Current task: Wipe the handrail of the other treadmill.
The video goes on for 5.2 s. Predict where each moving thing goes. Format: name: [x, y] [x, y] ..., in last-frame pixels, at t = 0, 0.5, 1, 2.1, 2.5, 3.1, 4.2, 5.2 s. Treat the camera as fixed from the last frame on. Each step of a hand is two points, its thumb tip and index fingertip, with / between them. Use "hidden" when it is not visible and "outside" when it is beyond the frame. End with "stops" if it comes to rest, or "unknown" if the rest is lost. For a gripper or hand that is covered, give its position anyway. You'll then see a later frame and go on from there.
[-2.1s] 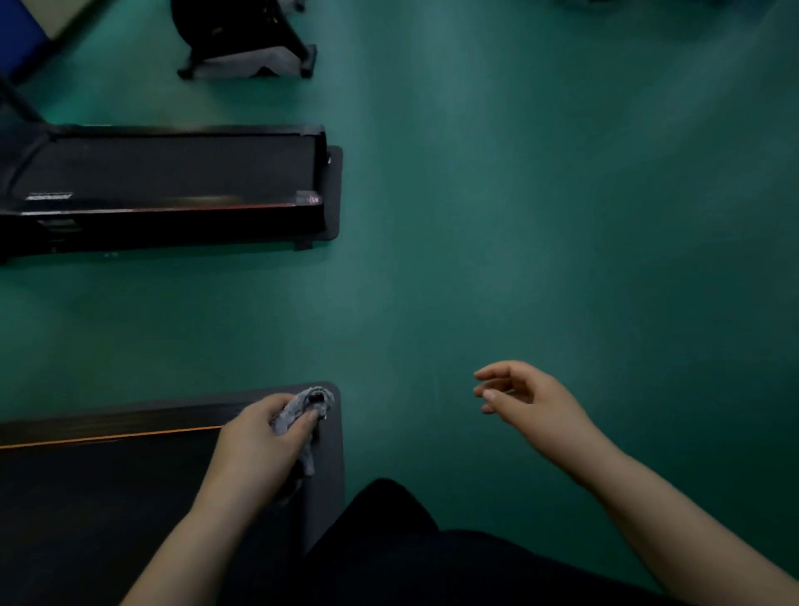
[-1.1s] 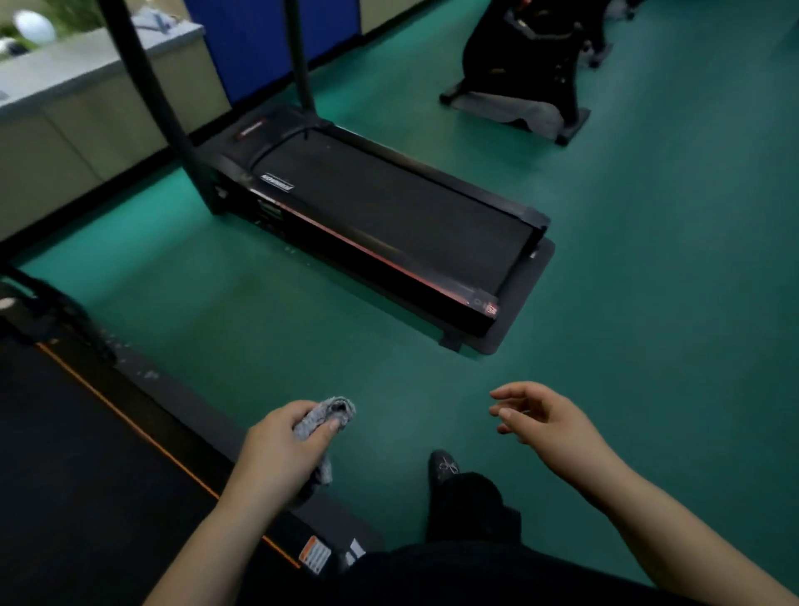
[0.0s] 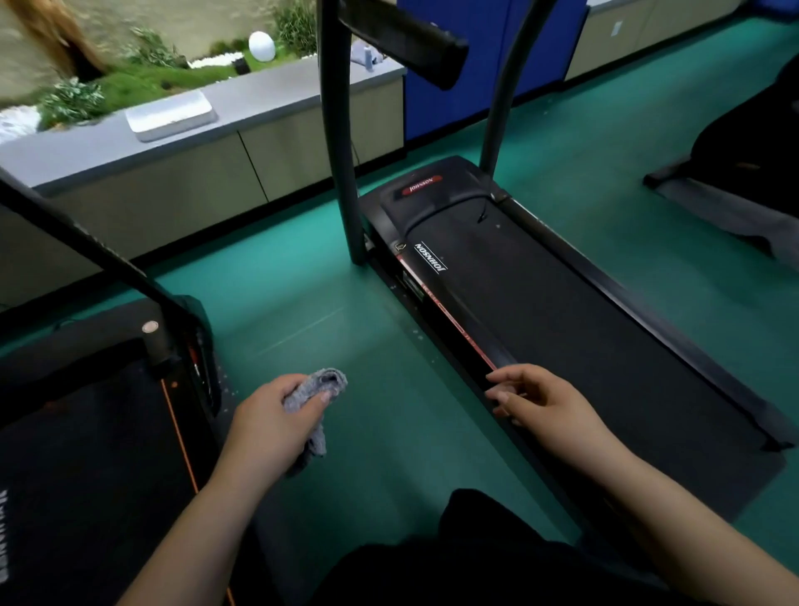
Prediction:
gray cleaning cloth: [313, 402] [324, 227] [343, 142] [453, 24] outside outside [385, 11] [329, 23]
left hand: [327, 393]/[326, 394] [334, 224]/[330, 221] [352, 138]/[352, 139] [459, 21]/[471, 29] [406, 0]/[414, 6] outside [386, 15]/outside [329, 22]/[322, 22]
right hand: [498, 396]/[489, 384] [451, 197]/[444, 188] [444, 65]/[454, 67] [445, 34]/[460, 47] [447, 46]/[461, 44] [452, 6]/[459, 6] outside/[435, 16] unknown

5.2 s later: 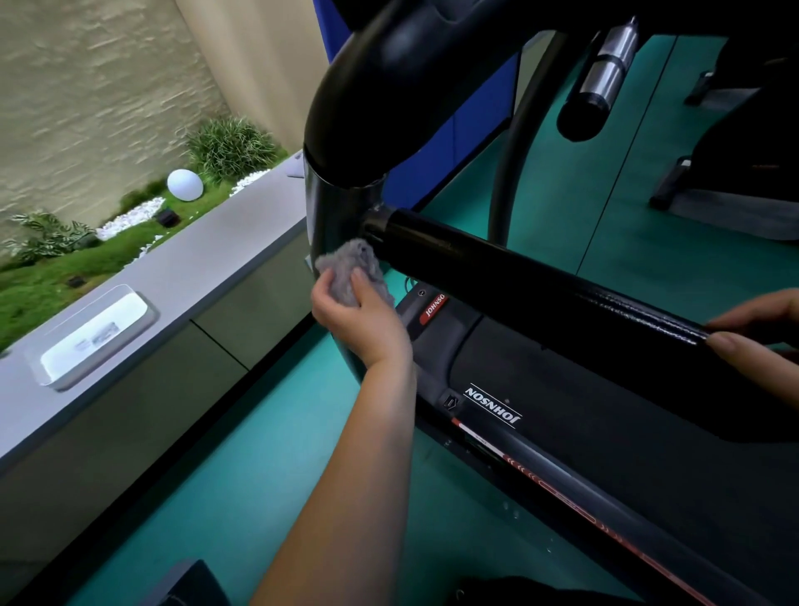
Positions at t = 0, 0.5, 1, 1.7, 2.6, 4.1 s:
gray cleaning cloth: [353, 269] [359, 255] [377, 238] [636, 362] outside [677, 319]
left hand: [354, 270]/[338, 269] [352, 252]/[344, 253] [388, 250]/[363, 233] [653, 381]/[631, 346] outside [729, 334]/[624, 311]

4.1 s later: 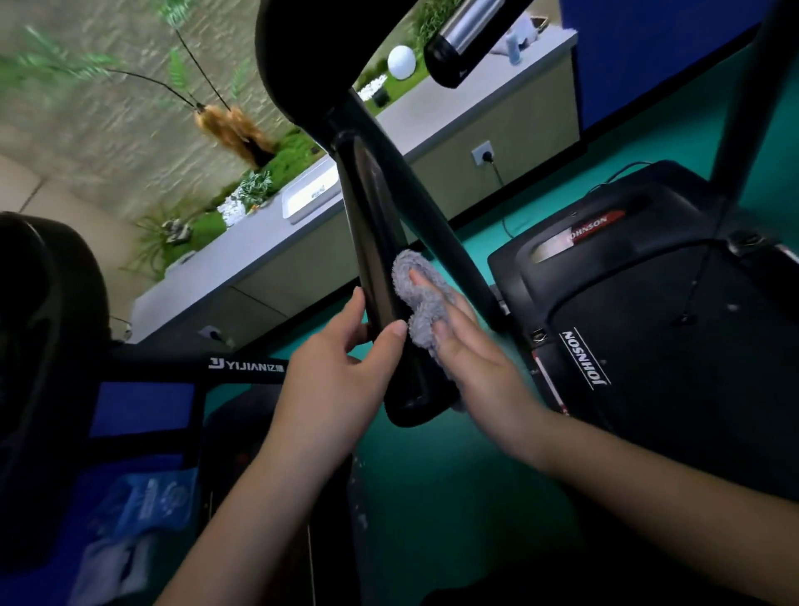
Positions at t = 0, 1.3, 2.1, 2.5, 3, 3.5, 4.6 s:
gray cleaning cloth: [421, 300] [409, 230] [429, 305] [348, 178] [413, 265] [530, 205] [440, 49]
left hand: [402, 322]/[365, 275] [410, 320]/[370, 272] [400, 311]/[363, 275] [403, 315]/[359, 274] [399, 317]/[362, 278] [391, 252]/[362, 242] [399, 250]/[337, 229]
right hand: [425, 323]/[405, 280] [405, 216]/[384, 233] [440, 339]/[412, 288] [366, 189]/[343, 179] [423, 294]/[403, 272] [528, 185]/[506, 153] [493, 20]/[426, 64]

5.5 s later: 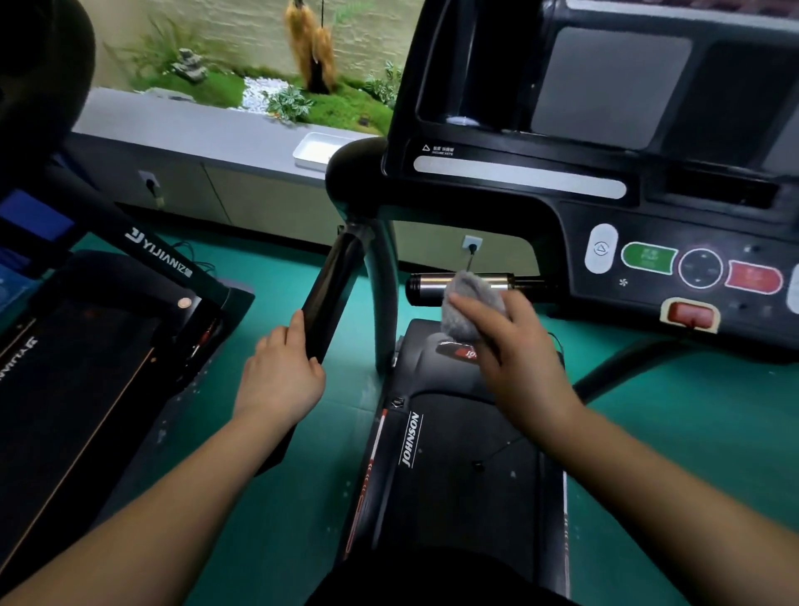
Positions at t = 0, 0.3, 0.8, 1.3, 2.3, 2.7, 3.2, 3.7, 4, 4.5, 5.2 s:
gray cleaning cloth: [469, 304] [514, 286] [504, 287] [490, 379] [415, 311] [364, 331] [465, 279] [462, 279] [410, 289] [444, 268] [568, 169]
left hand: [313, 355]/[293, 306] [313, 356]/[293, 307] [312, 356]/[292, 308] [311, 357]/[294, 308] [313, 355]/[293, 307] [313, 356]/[292, 307] [313, 355]/[291, 307] [311, 354]/[291, 305] [312, 353]/[290, 304] [311, 354]/[290, 304] [395, 148]/[369, 125]
right hand: [474, 332]/[458, 291] [528, 305]/[517, 261] [536, 295]/[505, 261] [515, 347]/[492, 349] [433, 291]/[431, 295] [374, 309]/[367, 305] [460, 271]/[465, 273] [444, 264]/[447, 271] [399, 282]/[398, 278] [443, 279]/[429, 257] [570, 171]/[577, 136]

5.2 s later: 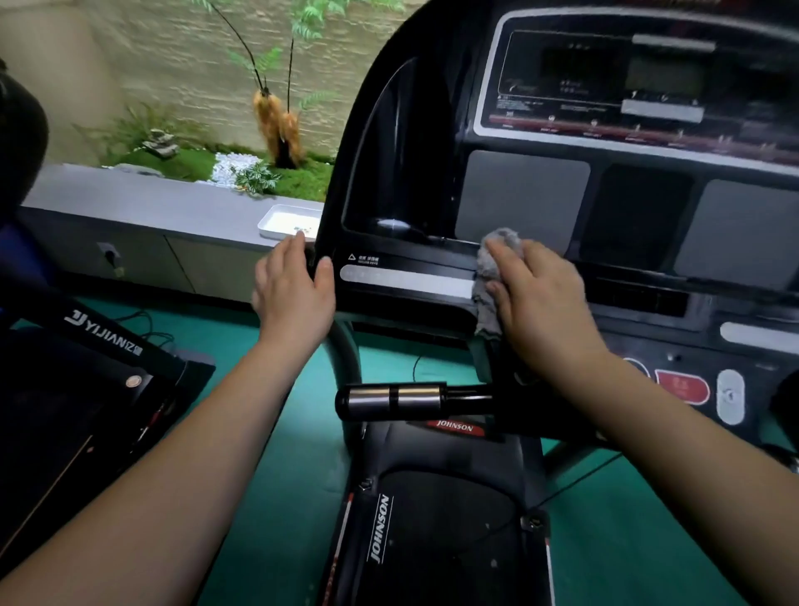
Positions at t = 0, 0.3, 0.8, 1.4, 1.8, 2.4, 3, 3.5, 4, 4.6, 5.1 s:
gray cleaning cloth: [492, 277] [400, 255] [485, 264] [398, 243] [546, 269] [383, 243] [301, 203] [364, 138] outside [475, 97] [456, 223]
left hand: [322, 257]/[297, 233] [324, 259]/[306, 238] [325, 262]/[305, 242] [325, 263]/[305, 242] [325, 263]/[305, 241] [321, 263]/[307, 241] [303, 224]/[296, 197] [375, 167]/[365, 117] [478, 6]/outside [468, 137]/[485, 95] [451, 234]/[462, 223]
right hand: [492, 281]/[499, 245] [398, 261]/[405, 233] [487, 250]/[496, 247] [389, 253]/[404, 232] [534, 280]/[553, 250] [385, 247]/[376, 219] [455, 245]/[457, 233] [468, 260]/[484, 254] [468, 259]/[482, 254] [473, 262]/[485, 256] [483, 267]/[491, 255]

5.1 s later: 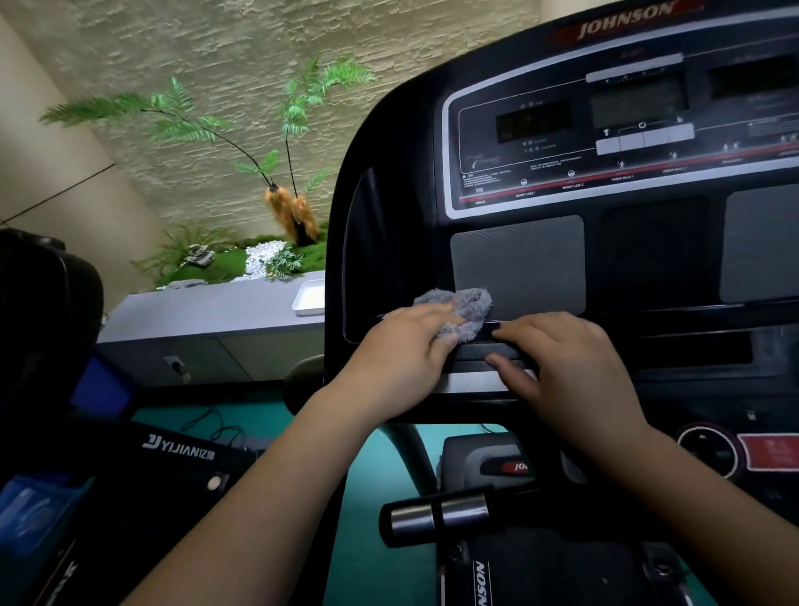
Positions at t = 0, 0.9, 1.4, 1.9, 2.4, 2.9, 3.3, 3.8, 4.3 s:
gray cleaning cloth: [456, 312] [388, 216] [414, 304] [420, 307] [427, 314] [394, 314] [437, 319] [653, 310] [705, 315]
left hand: [452, 327]/[463, 308] [387, 250]/[382, 211] [410, 310]/[415, 298] [415, 305]/[418, 305] [427, 302]/[415, 324] [406, 330]/[392, 323] [442, 333]/[437, 322] [647, 320]/[650, 303] [672, 330]/[705, 306]
right hand: [496, 356]/[502, 337] [496, 352]/[502, 337] [498, 353]/[502, 337] [497, 351]/[502, 338] [499, 354]/[503, 339] [501, 353]/[503, 338] [548, 417]/[539, 395] stops

